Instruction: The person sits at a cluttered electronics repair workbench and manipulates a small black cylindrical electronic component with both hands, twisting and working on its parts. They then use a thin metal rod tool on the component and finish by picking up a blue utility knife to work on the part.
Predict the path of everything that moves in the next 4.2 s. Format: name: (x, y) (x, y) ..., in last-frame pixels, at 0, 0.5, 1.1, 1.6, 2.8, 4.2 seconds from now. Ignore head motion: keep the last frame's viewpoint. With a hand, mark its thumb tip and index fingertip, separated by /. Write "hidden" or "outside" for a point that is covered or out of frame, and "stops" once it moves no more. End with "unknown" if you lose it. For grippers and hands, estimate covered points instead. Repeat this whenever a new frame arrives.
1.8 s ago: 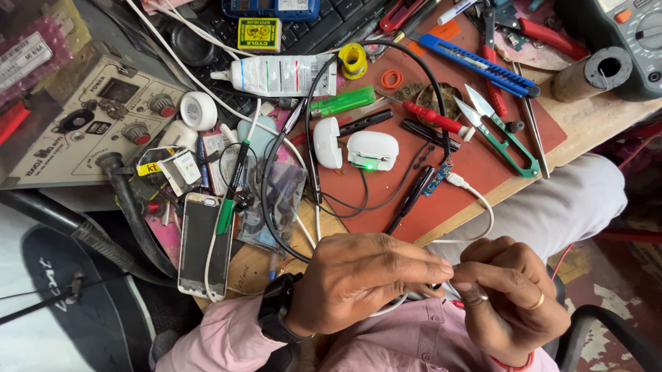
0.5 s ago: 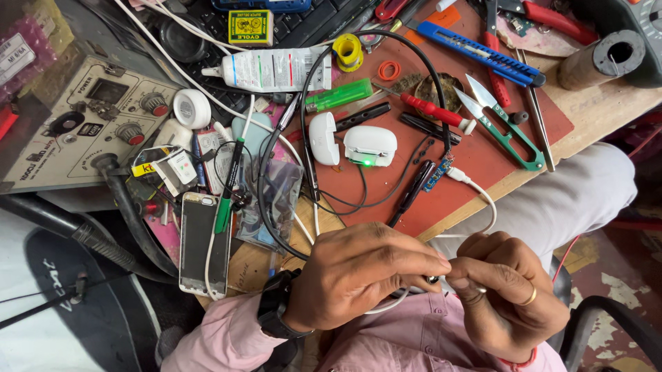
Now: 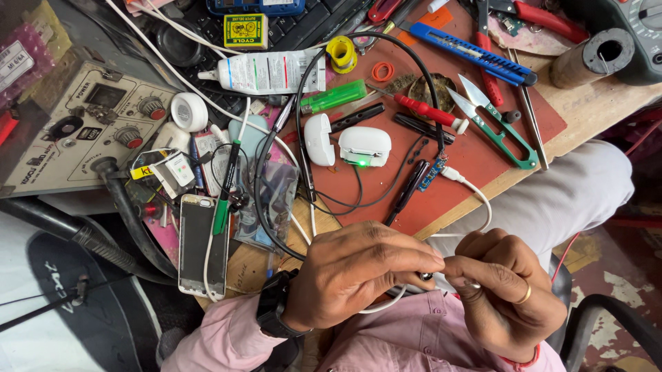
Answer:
small black cylindrical component: (425, 276) (423, 279) (422, 291) (424, 289) (423, 285) (428, 291)
right hand: (445, 269)/(455, 258) (443, 269)/(453, 260) (454, 287)/(460, 262) (440, 274)/(455, 267) (445, 272)/(452, 261) (448, 282)/(456, 269)

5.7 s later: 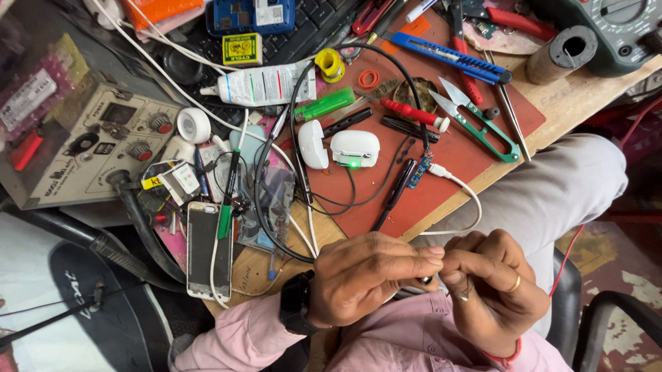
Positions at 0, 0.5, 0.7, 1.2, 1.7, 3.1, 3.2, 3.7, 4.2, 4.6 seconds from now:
small black cylindrical component: (425, 279) (420, 278) (420, 288) (421, 294) (422, 279) (416, 288) (413, 290) (417, 290) stops
left hand: (423, 276)/(431, 257) (421, 280)/(428, 258) (410, 283)/(426, 268) (409, 288)/(425, 275) (410, 272)/(428, 257) (405, 280)/(424, 264) (406, 282)/(423, 266) (405, 285)/(422, 269) (417, 283)/(430, 262) (405, 277)/(425, 264)
right hand: (439, 267)/(450, 253) (451, 274)/(457, 254) (443, 279)/(449, 260) (438, 285)/(445, 267) (435, 273)/(446, 257) (447, 288)/(448, 270) (447, 290)/(448, 272) (455, 288)/(453, 269) (435, 279)/(446, 260) (437, 286)/(442, 267)

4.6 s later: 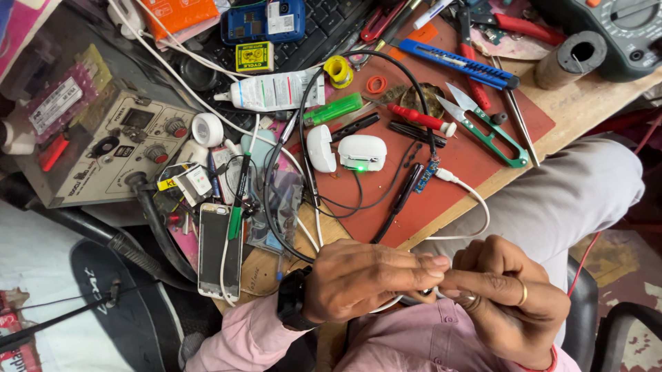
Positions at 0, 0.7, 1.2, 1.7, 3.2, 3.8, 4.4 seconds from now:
small black cylindrical component: (426, 291) (424, 286) (425, 286) hidden (405, 232) (406, 221) (421, 221)
long metal tweezers: (519, 116) (519, 116) (519, 116) (519, 116) (565, 145) (581, 123) (507, 289)
thin metal rod: hidden hidden hidden (412, 272) (481, 168) stops
left hand: (410, 281)/(431, 267) (412, 279)/(429, 266) (408, 274)/(430, 266) (368, 253)/(377, 237) (402, 242)/(410, 218) (406, 231)/(414, 207) (417, 234)/(423, 210)
right hand: (444, 291)/(449, 272) (448, 283)/(451, 266) (434, 279)/(452, 264) (440, 279)/(440, 258) (570, 152)/(586, 142) (536, 111)/(555, 100) (461, 252)/(487, 249)

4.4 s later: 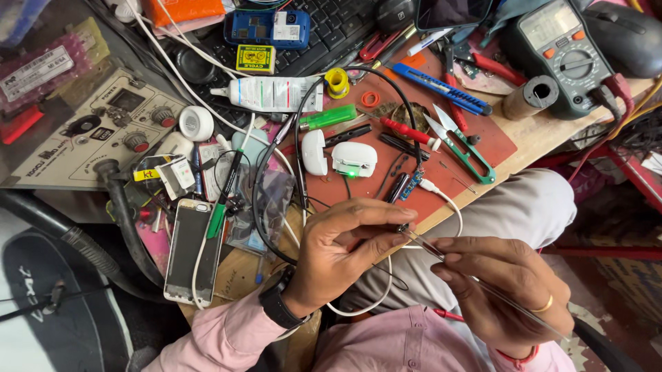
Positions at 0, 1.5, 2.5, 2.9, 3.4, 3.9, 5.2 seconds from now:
small black cylindrical component: (402, 227) (395, 243) (394, 244) (386, 246) (385, 247) (375, 252) (384, 249)
long metal tweezers: (484, 284) (483, 248) (496, 281) (466, 256) (445, 244) (433, 259) (434, 266)
left hand: (397, 240)/(405, 216) (389, 246)/(400, 229) (391, 247)/(399, 228) (386, 250)/(392, 228) (382, 250)/(387, 231) (378, 252)/(379, 235) (381, 253)/(386, 233)
right hand: (438, 256)/(462, 253) (466, 253)/(468, 244) (445, 279)/(460, 268) (470, 281)/(464, 264) (477, 306)/(441, 237) (440, 276)/(425, 260) (430, 269)/(415, 263)

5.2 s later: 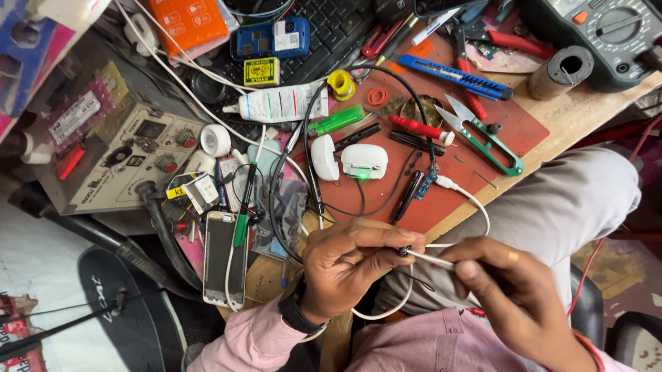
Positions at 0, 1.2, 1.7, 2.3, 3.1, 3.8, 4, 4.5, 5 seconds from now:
small black cylindrical component: (403, 251) (396, 254) (401, 251) (408, 262) (401, 227) (403, 221) (405, 227) (381, 198) (394, 202)
long metal tweezers: (460, 268) (511, 282) (456, 260) (457, 277) (483, 235) (481, 227) (477, 234) (564, 186) (511, 109)
left hand: (401, 255)/(404, 235) (395, 255)/(396, 236) (399, 248)/(401, 231) (407, 259)/(414, 246) (398, 235)/(403, 215) (400, 231)/(403, 208) (405, 238)/(407, 215) (389, 213)/(383, 193) (389, 215)/(389, 193)
right hand: (461, 269)/(444, 263) (503, 286)/(461, 250) (501, 294)/(470, 253) (452, 264)/(451, 287) (495, 232)/(481, 230) (487, 231)/(492, 210) (478, 234)/(481, 211) (558, 189)/(565, 175) (535, 127)/(544, 106)

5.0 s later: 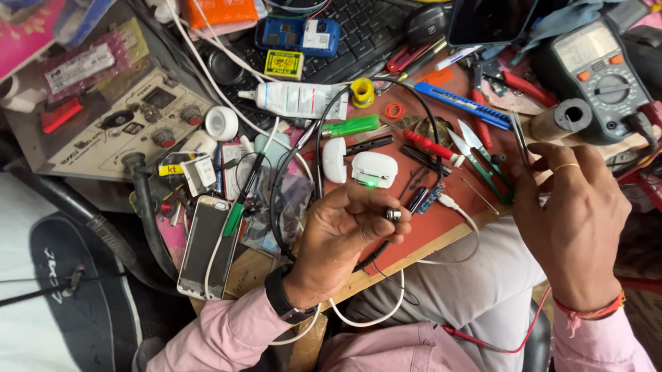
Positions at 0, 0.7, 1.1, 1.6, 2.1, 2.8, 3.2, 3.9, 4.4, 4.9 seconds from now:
small black cylindrical component: (393, 215) (396, 211) (392, 213) (396, 220) (404, 230) (408, 235) (408, 252) (420, 263) (418, 268) (419, 274)
long metal tweezers: (521, 145) (527, 148) (525, 162) stops
thin metal rod: (480, 196) (480, 196) (488, 206) (468, 224) (444, 244) (443, 242) (436, 259) (438, 258) hidden hidden
left hand: (387, 227)/(389, 206) (389, 222)/(392, 203) (389, 227)/(389, 206) (398, 236)/(403, 214) (403, 240)/(412, 221) (404, 247)/(414, 227) (400, 259)/(410, 239) (418, 271)/(418, 246) (408, 271)/(415, 248) (404, 272)/(416, 252)
right hand: (526, 166)/(537, 149) (529, 169)/(547, 156) (518, 201)/(526, 193) (498, 216)/(496, 198) (462, 245)/(467, 244) (462, 238)/(476, 232) (455, 248)/(461, 258) (462, 260)/(469, 256) (437, 249)/(445, 247) (426, 256)/(434, 251)

